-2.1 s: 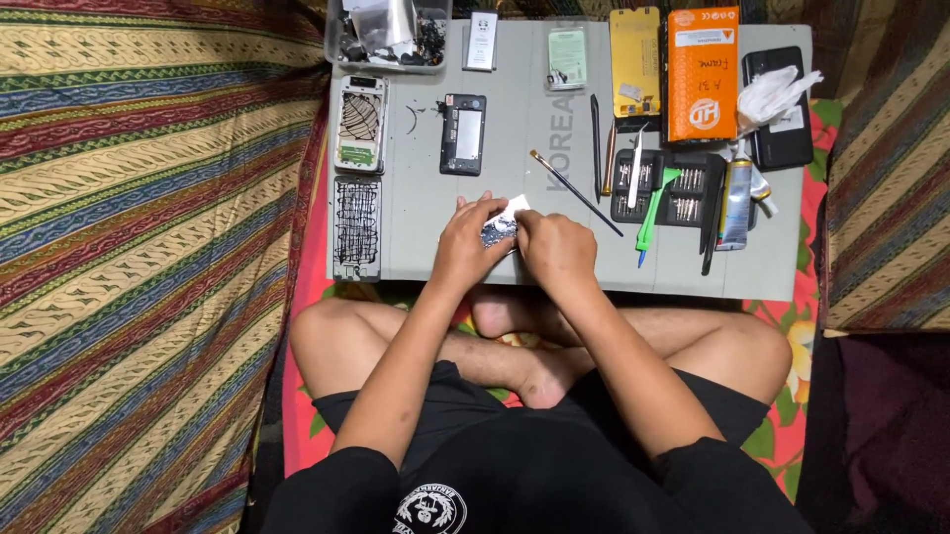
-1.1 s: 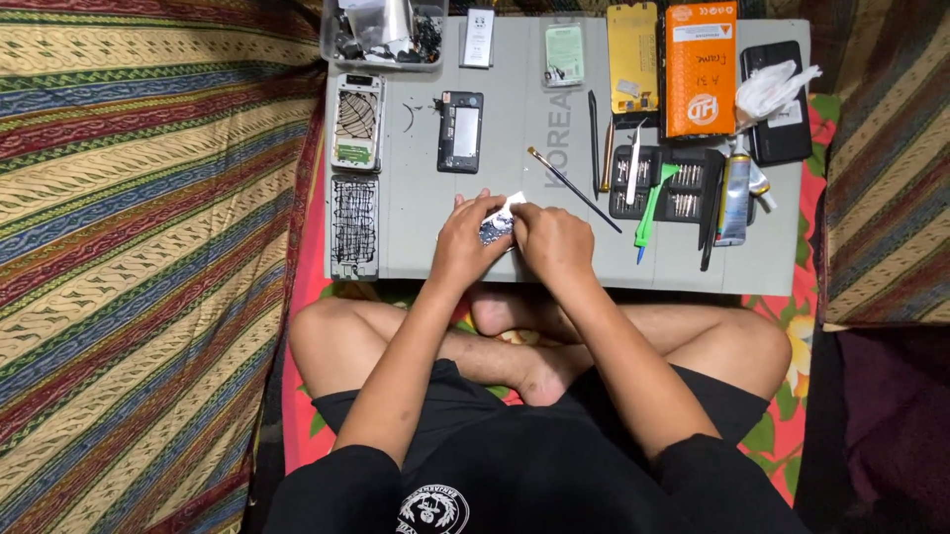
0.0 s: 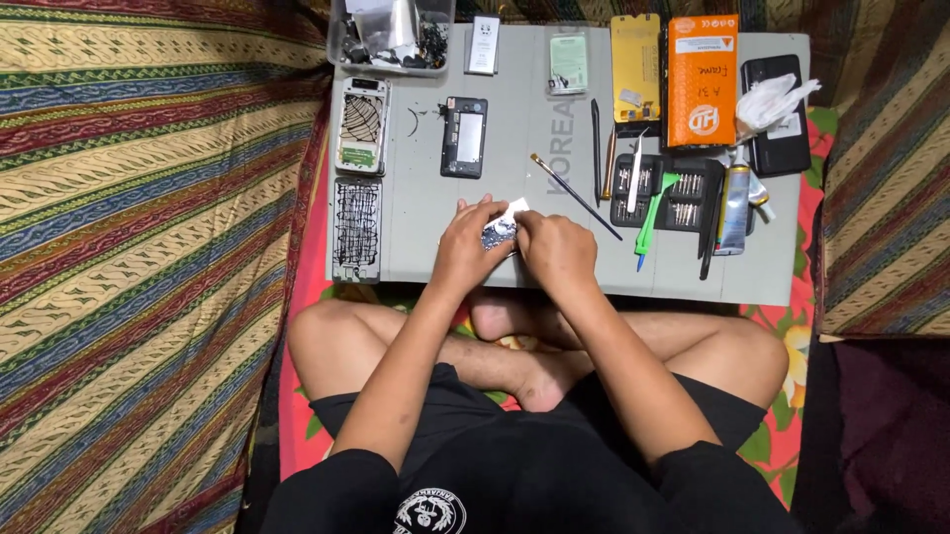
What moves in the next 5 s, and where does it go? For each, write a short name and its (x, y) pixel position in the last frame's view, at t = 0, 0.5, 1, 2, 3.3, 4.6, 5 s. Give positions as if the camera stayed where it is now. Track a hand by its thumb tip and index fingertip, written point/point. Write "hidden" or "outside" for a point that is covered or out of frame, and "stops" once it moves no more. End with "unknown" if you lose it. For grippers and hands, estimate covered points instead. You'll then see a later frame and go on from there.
small metal scraper blade: hidden hidden hidden hidden (563, 229) (543, 237) (553, 236)
left hand: (510, 248)/(505, 208) (509, 249)/(504, 208) (511, 249)/(505, 209) (512, 247)/(504, 210) (521, 257)/(532, 217) (519, 251)/(528, 230) (519, 251)/(529, 229)
right hand: (527, 227)/(522, 222) (522, 228)/(518, 222) (525, 227)/(521, 218) (519, 231)/(514, 219) (560, 242)/(570, 219) (547, 247)/(547, 234) (557, 241)/(557, 225)

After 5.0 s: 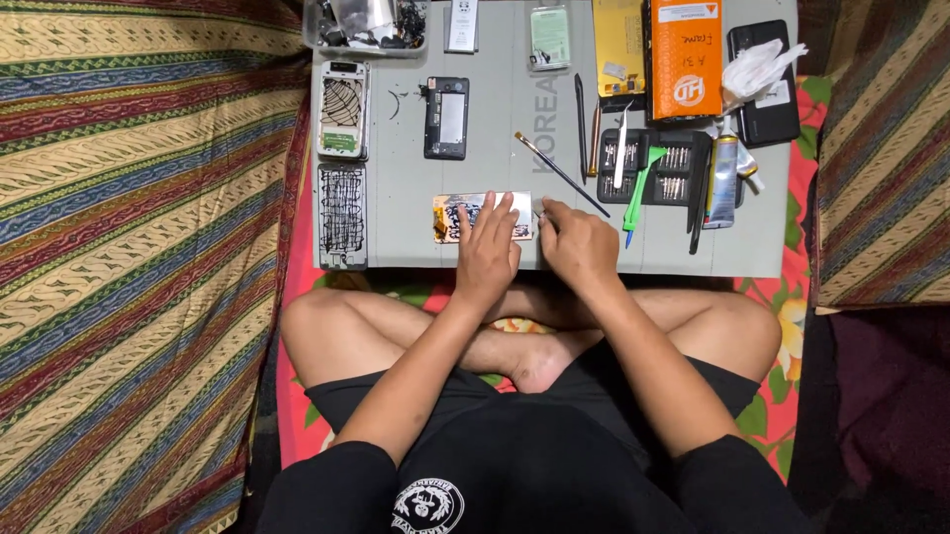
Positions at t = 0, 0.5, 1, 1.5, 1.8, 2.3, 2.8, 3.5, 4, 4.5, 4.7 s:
right hand: (546, 222)/(545, 206) (556, 229)/(543, 214) (534, 229)/(532, 224) (532, 227)/(530, 222) (531, 229)/(531, 221) (532, 228)/(533, 221) (535, 223)/(533, 216) (534, 225)/(534, 219) (532, 218)/(532, 210) (531, 222)/(531, 215) (530, 215)/(530, 207)

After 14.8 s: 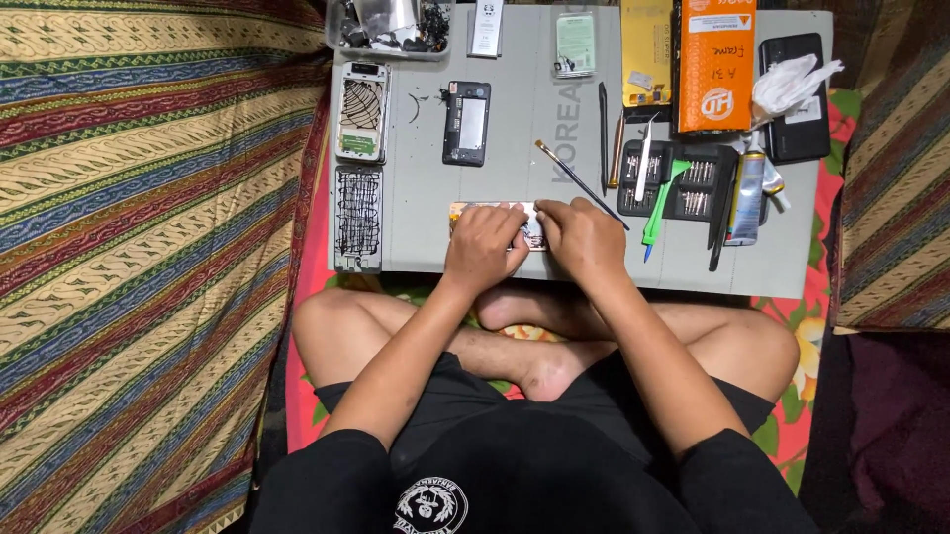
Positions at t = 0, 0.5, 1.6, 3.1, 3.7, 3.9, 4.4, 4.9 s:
small metal scraper blade: hidden (546, 209) (556, 204) hidden hidden hidden hidden (570, 200)
right hand: (545, 216)/(542, 209) (550, 218)/(550, 200) (561, 214)/(556, 195) (548, 219)/(545, 210) (552, 219)/(548, 209) (551, 218)/(547, 207) (550, 218)/(546, 209) (575, 212)/(569, 198)

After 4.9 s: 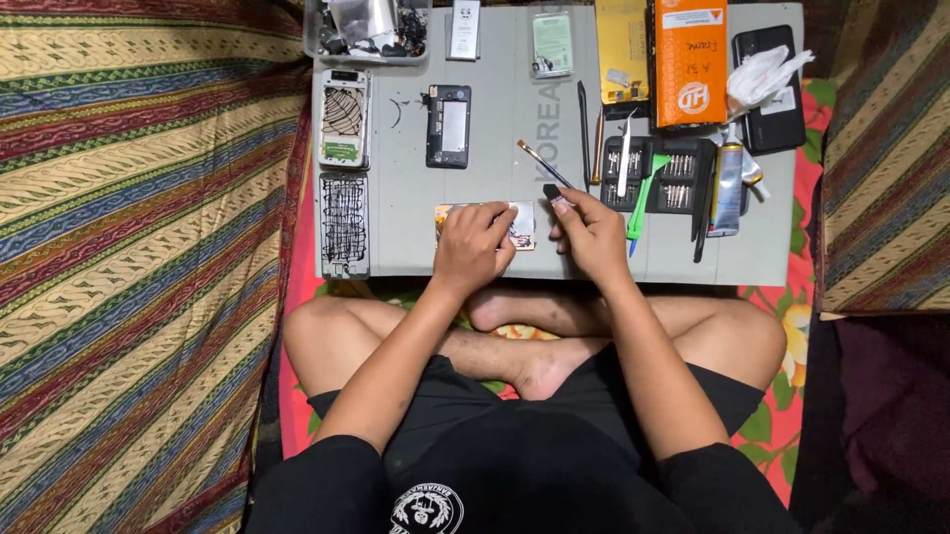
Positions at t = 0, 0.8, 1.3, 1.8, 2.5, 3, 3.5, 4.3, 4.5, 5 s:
small metal scraper blade: (555, 197) (530, 212) (530, 215) (530, 218) (521, 225) (521, 225) (520, 223) hidden hidden hidden
right hand: (561, 210)/(554, 195) (541, 220)/(534, 210) (532, 228)/(523, 220) (539, 226)/(532, 215) (527, 230)/(531, 226) (528, 229)/(530, 226) (526, 227)/(530, 224) stops

